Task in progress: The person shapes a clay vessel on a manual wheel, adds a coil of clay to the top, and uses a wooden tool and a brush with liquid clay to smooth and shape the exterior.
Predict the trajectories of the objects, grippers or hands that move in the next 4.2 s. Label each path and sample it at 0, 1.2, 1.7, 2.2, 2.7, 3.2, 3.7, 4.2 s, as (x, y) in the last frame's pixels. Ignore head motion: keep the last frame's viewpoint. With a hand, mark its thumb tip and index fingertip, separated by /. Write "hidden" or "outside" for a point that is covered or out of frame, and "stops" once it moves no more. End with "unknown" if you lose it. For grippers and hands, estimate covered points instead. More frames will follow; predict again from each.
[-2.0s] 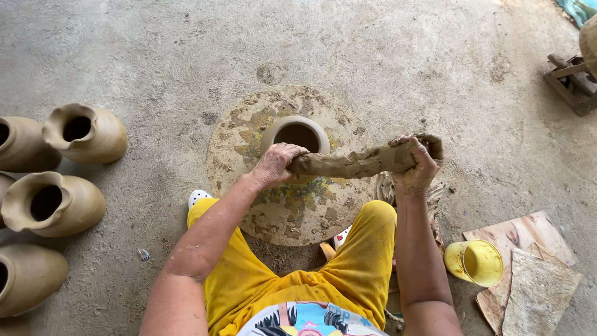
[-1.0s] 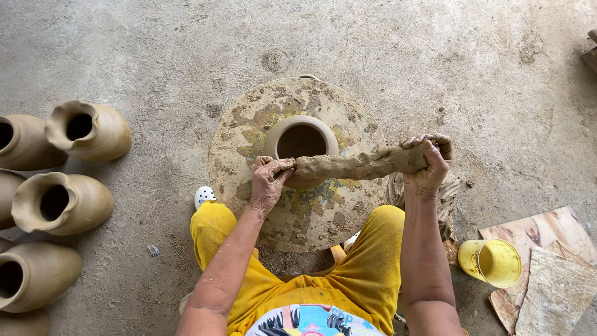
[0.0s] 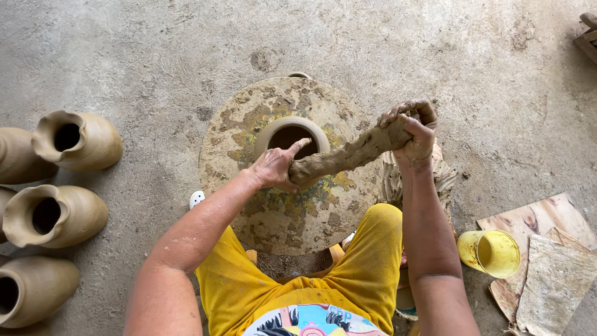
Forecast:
thick clay coil: (361, 151) (359, 124) (359, 118) (343, 137) (353, 145) (345, 141) (339, 144) (335, 143)
left hand: (293, 192)/(306, 132) (317, 178)/(307, 122) (329, 176)/(307, 118) (242, 186)/(214, 184) (298, 189)/(315, 131) (300, 190)/(316, 130) (292, 189)/(314, 133) (292, 190)/(316, 131)
right hand: (402, 117)/(410, 108) (383, 88)/(389, 81) (381, 82)/(387, 75) (382, 90)/(386, 83) (382, 113)/(386, 106) (369, 108)/(373, 103) (360, 112)/(364, 107) (356, 114)/(360, 110)

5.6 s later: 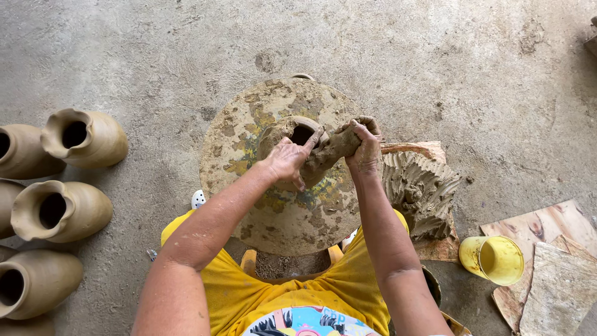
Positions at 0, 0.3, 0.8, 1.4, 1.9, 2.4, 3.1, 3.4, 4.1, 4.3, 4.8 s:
thick clay coil: (337, 147) (336, 145) (335, 142) (332, 141) (330, 146) (330, 156) (324, 158) stops
left hand: (304, 194)/(316, 130) (310, 192)/(317, 130) (318, 181)/(315, 123) (329, 172)/(296, 138) (240, 178)/(210, 182) (308, 190)/(320, 131) (306, 190)/(317, 132) (306, 200)/(319, 134) (308, 179)/(319, 132) (319, 195)/(313, 130) (320, 186)/(313, 131)
right hand: (354, 125)/(357, 122) (354, 123)/(357, 119) (349, 117)/(354, 118) (346, 115)/(350, 114) (340, 125)/(349, 104) (331, 128)/(335, 124) (333, 132)/(336, 128) (331, 136)/(334, 132) (335, 136)/(337, 129) (334, 138)/(335, 131) (348, 129)/(362, 117)

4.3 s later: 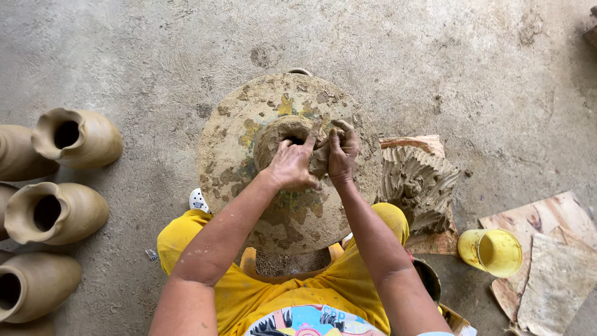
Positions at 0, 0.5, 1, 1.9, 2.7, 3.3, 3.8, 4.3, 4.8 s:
left hand: (318, 189)/(311, 122) (319, 180)/(310, 123) (318, 175)/(297, 125) (300, 187)/(304, 130) (304, 188)/(318, 136) (313, 195)/(314, 133) (317, 199)/(313, 144) (314, 192)/(310, 127) (322, 182)/(311, 130)
right hand: (332, 131)/(333, 123) (346, 121)/(360, 108) (345, 160)/(366, 128) (367, 128)/(365, 127) (407, 177)/(423, 161) (340, 146)/(358, 132) (338, 154)/(358, 145) (347, 153)/(368, 146) (344, 145)/(365, 134)

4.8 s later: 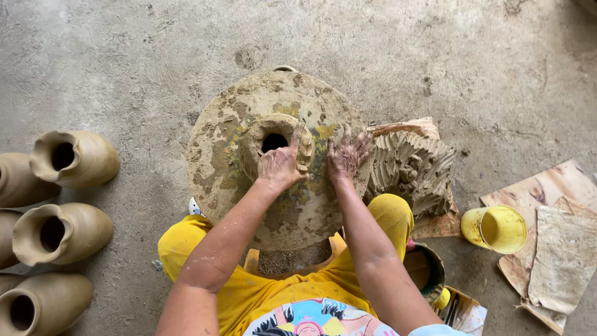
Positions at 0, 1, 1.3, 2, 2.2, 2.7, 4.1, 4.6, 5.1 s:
round clay-stained pottery wheel: (277, 161) (272, 159) (269, 164) (245, 169) (245, 169) (245, 169) (269, 161) stops
unfinished clay vessel: (276, 150) (273, 147) (270, 151) (273, 144) (274, 155) (261, 147) (271, 148) (270, 148) (274, 152)
left hand: (308, 178)/(292, 128) (307, 175)/(290, 116) (308, 179)/(293, 116) (258, 98)/(246, 81) (252, 129)/(261, 118) (213, 133)/(185, 119) (225, 183)/(206, 166) (237, 208)/(216, 186) (272, 187)/(259, 155)
right hand: (331, 139)/(351, 125) (336, 130)/(359, 120) (324, 144)/(348, 131) (321, 133)/(326, 116) (293, 135)/(293, 119) (313, 116)/(320, 122) (311, 156)/(306, 145) (314, 154)/(305, 144) (319, 150)/(305, 138)

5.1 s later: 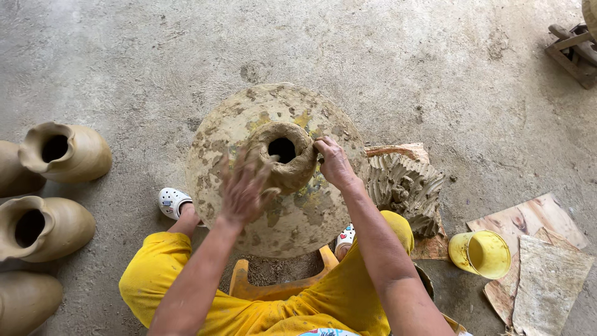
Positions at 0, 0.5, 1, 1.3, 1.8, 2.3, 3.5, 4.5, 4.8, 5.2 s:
left hand: (279, 192)/(270, 158) (299, 164)/(297, 141) (298, 162)/(297, 133) (283, 161)/(264, 123) (237, 188)/(219, 166) (255, 191)/(227, 171) (279, 226)/(255, 199) (261, 223)/(235, 211) (289, 238)/(263, 232) (254, 216)/(237, 201)
right hand: (326, 159)/(313, 146) (321, 158)/(314, 151) (320, 179)/(320, 161) (300, 194)/(310, 174) (332, 160)/(326, 150) (327, 168)/(319, 151) (323, 169)/(317, 155) (316, 172)/(314, 156) stops

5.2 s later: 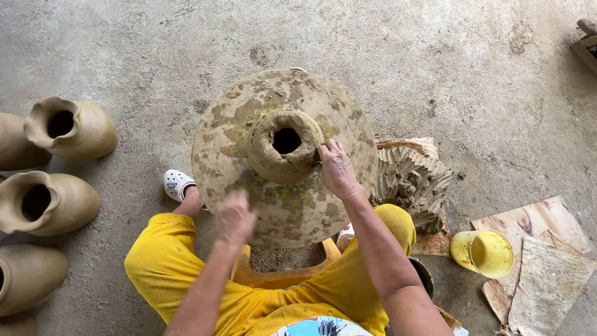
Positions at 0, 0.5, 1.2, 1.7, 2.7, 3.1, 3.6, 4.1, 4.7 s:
unfinished clay vessel: (285, 147) (284, 146) (284, 145) (285, 145) (284, 141) (283, 143) (284, 142) (285, 144) (299, 141)
left hand: (257, 207)/(240, 191) (283, 232)/(253, 204) (226, 196)/(188, 207) (195, 157)/(171, 163) (196, 165)/(186, 167) (242, 221)/(221, 227) (241, 220)/(219, 223) (245, 220)/(218, 225) (232, 219)/(202, 212)
right hand: (324, 168)/(320, 155) (320, 169)/(321, 154) (324, 165)/(322, 151) (326, 166)/(323, 151) (319, 162)/(322, 148) (323, 164)/(321, 151) (323, 163)/(320, 151) (320, 166)/(319, 152) (403, 169)/(405, 165)

